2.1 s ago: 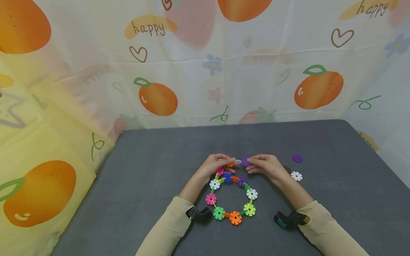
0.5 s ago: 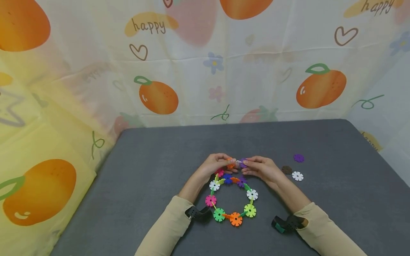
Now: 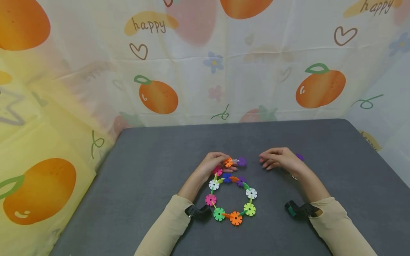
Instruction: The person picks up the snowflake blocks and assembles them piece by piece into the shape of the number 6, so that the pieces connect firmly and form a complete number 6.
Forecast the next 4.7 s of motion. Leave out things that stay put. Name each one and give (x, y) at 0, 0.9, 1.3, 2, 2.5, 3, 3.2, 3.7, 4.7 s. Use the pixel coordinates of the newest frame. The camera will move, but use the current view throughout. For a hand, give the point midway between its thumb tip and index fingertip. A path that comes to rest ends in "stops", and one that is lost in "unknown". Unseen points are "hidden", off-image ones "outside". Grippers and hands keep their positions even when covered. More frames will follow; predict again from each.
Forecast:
brown snowflake block: (286, 169) (286, 168) (266, 157) (245, 162) (244, 161) (244, 164) stops
white snowflake block: (297, 175) (297, 175) (297, 175) (297, 175) (297, 175) (297, 175) (297, 175) (297, 175) (286, 166)
right hand: (257, 155) (277, 166) (263, 159) (244, 165) (242, 165) (241, 165) (249, 162) (279, 165) (281, 163)

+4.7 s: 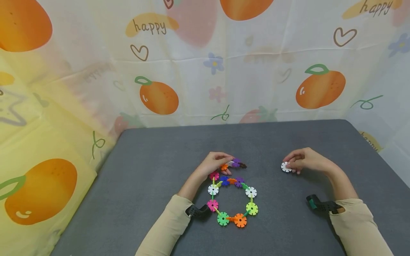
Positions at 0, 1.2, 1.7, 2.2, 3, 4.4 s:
multicolored snowflake block assembly: (224, 181) (226, 185) (229, 190) (229, 192) (230, 196) (232, 194)
purple snowflake block: (236, 164) (235, 164) (235, 167) (233, 169) (234, 174) (232, 170)
white snowflake block: (286, 166) (249, 164) (249, 165) (248, 165) (247, 169) (247, 164)
left hand: (229, 158) (230, 160) (231, 164) (233, 165) (236, 169) (232, 164)
right hand: (281, 163) (247, 163) (245, 165) (245, 165) (242, 168) (244, 163)

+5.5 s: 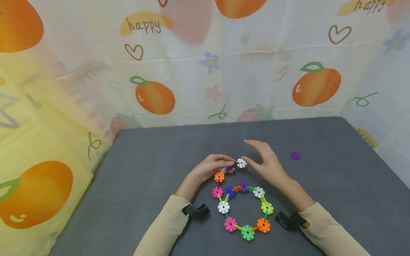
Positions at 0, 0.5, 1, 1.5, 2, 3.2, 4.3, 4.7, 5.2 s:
purple snowflake block: (295, 156) (295, 156) (295, 156) (295, 155) (295, 154) (244, 168) (243, 164) stops
right hand: (238, 152) (228, 167) (242, 150) (267, 131) (290, 153) (242, 169) (240, 167) (238, 167) (237, 169)

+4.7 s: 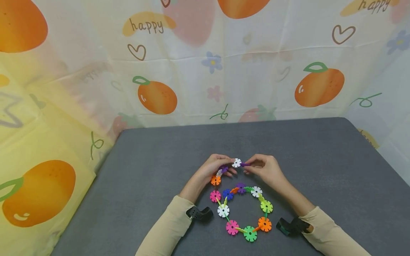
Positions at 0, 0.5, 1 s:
multicolored snowflake block assembly: (228, 195) (228, 196) (236, 187)
purple snowflake block: (224, 169) (225, 171) (233, 162)
brown snowflake block: (230, 166) (230, 167) (238, 160)
white snowflake block: (237, 163) (237, 164) (245, 159)
purple snowflake block: (244, 164) (243, 166) (253, 160)
right hand: (240, 167) (239, 169) (249, 163)

